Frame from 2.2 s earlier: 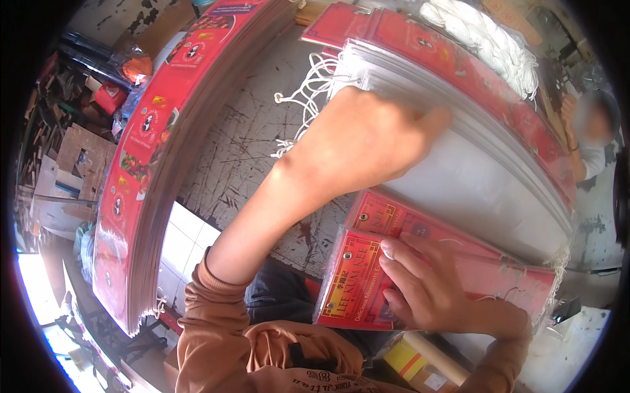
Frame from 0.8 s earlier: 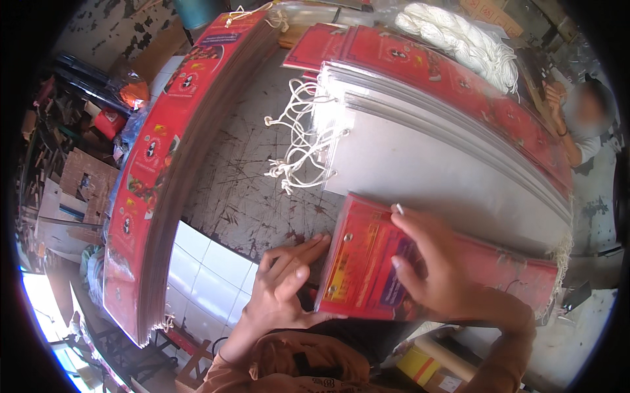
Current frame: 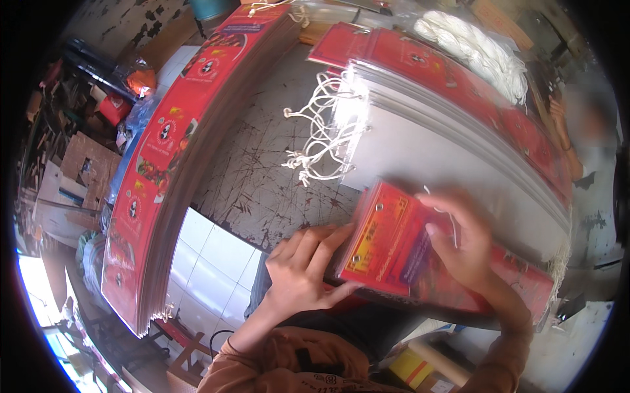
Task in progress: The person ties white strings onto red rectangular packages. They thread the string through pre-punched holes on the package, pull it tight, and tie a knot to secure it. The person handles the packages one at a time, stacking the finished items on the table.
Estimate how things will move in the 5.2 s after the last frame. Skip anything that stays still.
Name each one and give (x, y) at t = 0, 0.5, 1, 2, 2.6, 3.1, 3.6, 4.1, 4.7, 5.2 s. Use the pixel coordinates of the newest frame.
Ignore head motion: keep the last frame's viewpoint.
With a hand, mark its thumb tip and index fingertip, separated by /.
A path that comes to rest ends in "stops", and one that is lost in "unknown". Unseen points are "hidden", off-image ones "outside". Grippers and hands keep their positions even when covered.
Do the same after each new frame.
red rectangular package: (455, 263) (444, 281) (428, 272) (422, 269) (423, 269) (422, 267) (422, 267) (423, 265) (427, 268) (436, 266)
white string: (451, 218) (410, 199) (374, 205) (338, 283) (334, 283) (334, 281) (332, 281) (310, 267) (282, 247) (315, 258)
left hand: (358, 274)/(345, 226) (338, 268)/(336, 227) (327, 266)/(333, 236) (320, 280)/(328, 268) (321, 274)/(328, 264) (324, 281)/(323, 271) (321, 276)/(326, 266) (318, 276)/(319, 270) (213, 195)/(221, 191) (330, 212)/(333, 187)
right hand: (429, 227)/(426, 200) (417, 221)/(405, 210) (391, 231)/(376, 215) (359, 287)/(346, 281) (356, 288)/(336, 280) (354, 291)/(345, 284) (358, 294)/(339, 281) (354, 295)/(331, 276) (355, 288)/(350, 280) (326, 295)/(364, 288)

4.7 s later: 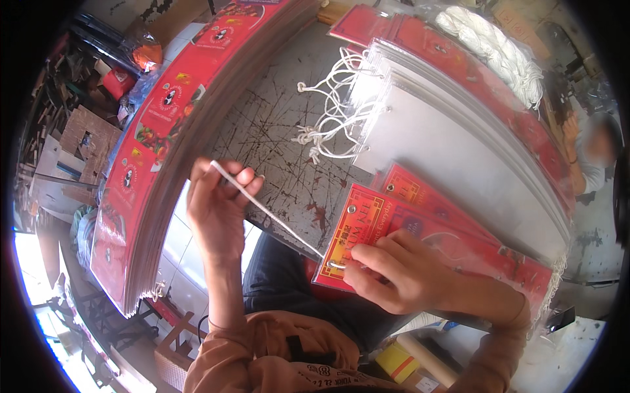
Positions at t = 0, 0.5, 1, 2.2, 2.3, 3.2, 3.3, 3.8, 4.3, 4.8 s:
white string: (285, 228) (320, 242) (321, 253) (331, 266) (336, 267) (332, 269) (331, 269) (324, 264) (338, 264) (360, 250)
left hand: (215, 169)/(224, 165) (340, 194)/(343, 168) (344, 205)/(345, 199) (337, 201)/(341, 198) (339, 202)/(341, 200) (341, 202)/(345, 192) (341, 202)/(346, 192) (335, 205)/(342, 201) (330, 199)/(333, 199) (336, 201)/(332, 206)
right hand: (358, 277)/(355, 268) (328, 282)/(368, 277) (318, 280)/(360, 275) (367, 268)/(377, 259) (375, 270)/(385, 264) (357, 284)/(357, 278) (355, 282)/(359, 278) (343, 286)/(343, 281) (405, 268)/(396, 254) (506, 172)/(504, 168)

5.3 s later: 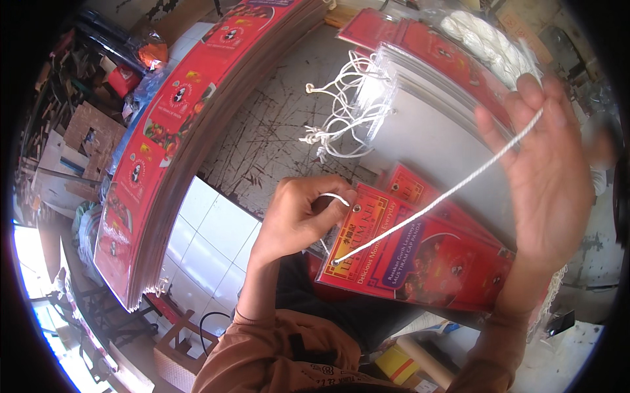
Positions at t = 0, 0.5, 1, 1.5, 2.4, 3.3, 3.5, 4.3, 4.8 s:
red rectangular package: (433, 261) (435, 262) (437, 262) (435, 262) (436, 261) (436, 263) (436, 264) (434, 266) (442, 272)
white string: (379, 238) (345, 265) (344, 267) (343, 270) (344, 265) (342, 271) (342, 271) (340, 278) (338, 279)
left hand: (344, 200)/(349, 198) (340, 192)/(350, 192) (338, 200)/(355, 190) (341, 200)/(355, 188) (336, 216)/(348, 200) (335, 217)/(346, 203) (334, 219)/(348, 204) (333, 218)/(340, 203) (336, 217)/(331, 208)
right hand: (554, 105)/(537, 81) (391, 194)/(390, 187) (381, 219)/(376, 206) (372, 216)/(372, 209) (373, 215)/(379, 198) (364, 232)/(387, 216) (369, 233)/(392, 217) (375, 223)/(391, 217) (365, 227)/(375, 216)

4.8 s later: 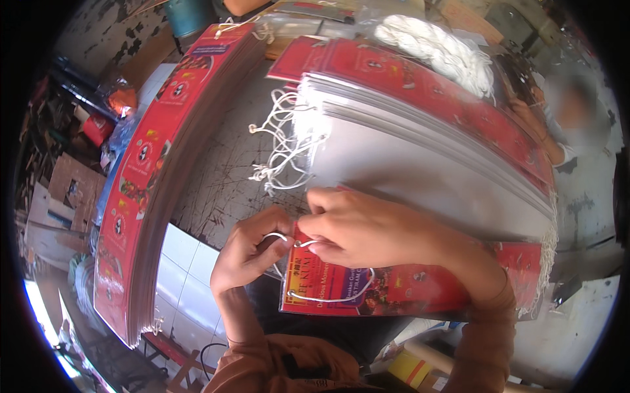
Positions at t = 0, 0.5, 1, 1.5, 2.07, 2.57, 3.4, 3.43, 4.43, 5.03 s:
red rectangular package: (406, 277) (404, 277) (404, 276) (390, 271) (381, 275) (385, 275) (378, 272) (377, 271) stops
left hand: (292, 242)/(288, 235) (292, 238)/(285, 235) (293, 235)/(288, 233) (295, 233)/(297, 227) (302, 240)/(302, 233) (300, 237)/(301, 232) (299, 243)/(285, 188) (299, 245)/(284, 187) stops
right hand: (318, 248)/(327, 236) (314, 245)/(324, 232) (317, 244)/(326, 232) (325, 255)/(340, 249) (327, 310)/(343, 315) (319, 304)/(333, 304) (352, 249)/(344, 240) (351, 248)/(343, 239) (339, 248)/(333, 238) (331, 253)/(326, 240)

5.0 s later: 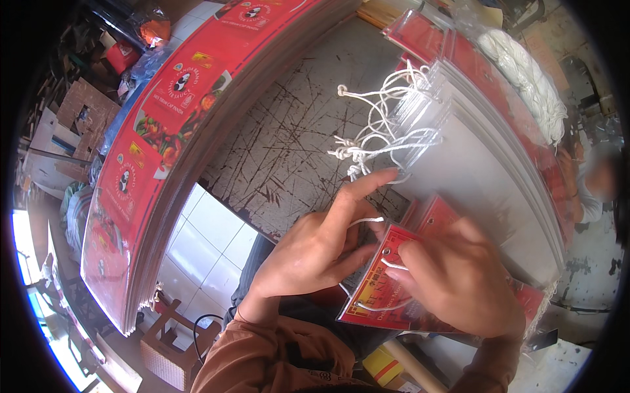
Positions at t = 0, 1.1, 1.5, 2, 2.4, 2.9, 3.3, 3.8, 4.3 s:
white string: (366, 308) (364, 309) (366, 308) (364, 307) (364, 309) (364, 309) (365, 311) (361, 292) (356, 283)
left hand: (369, 248)/(375, 172) (361, 248)/(373, 166) (361, 250)/(375, 167) (362, 249)/(374, 166) (362, 251)/(375, 167) (364, 248)/(376, 181) (361, 245)/(376, 178) (360, 234)/(381, 165) (360, 229)/(377, 170)
right hand: (405, 266)/(407, 253) (417, 258)/(410, 247) (418, 257)/(417, 255) (414, 256)/(415, 255) (408, 255)/(409, 252) (406, 257)/(405, 251) (395, 258)/(396, 253) (375, 254)/(394, 228) (375, 270)/(401, 231)

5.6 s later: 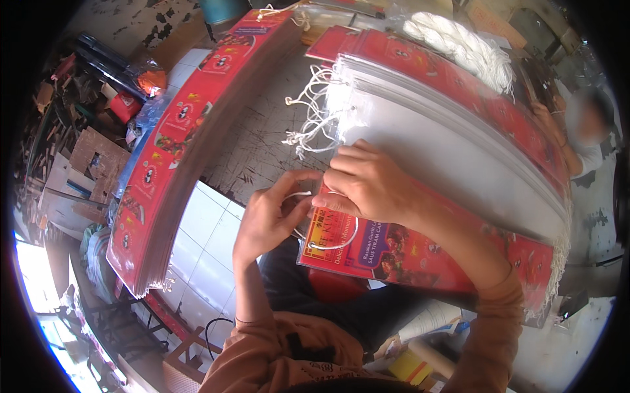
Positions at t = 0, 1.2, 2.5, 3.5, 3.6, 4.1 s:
red rectangular package: (417, 246) (445, 220) (443, 207) stops
white string: (323, 248) (410, 112) (421, 148) (425, 150) (426, 150) (366, 200)
left hand: (305, 197)/(313, 173) (422, 112)/(421, 106) (423, 135)/(438, 127) (435, 148)/(437, 121) (441, 158)/(438, 123) (392, 166)/(369, 183)
right hand: (314, 203)/(337, 188) (413, 150)/(428, 128) (405, 161)/(415, 151) (410, 158)/(416, 155) (415, 157)/(417, 154) (371, 224)/(365, 222)

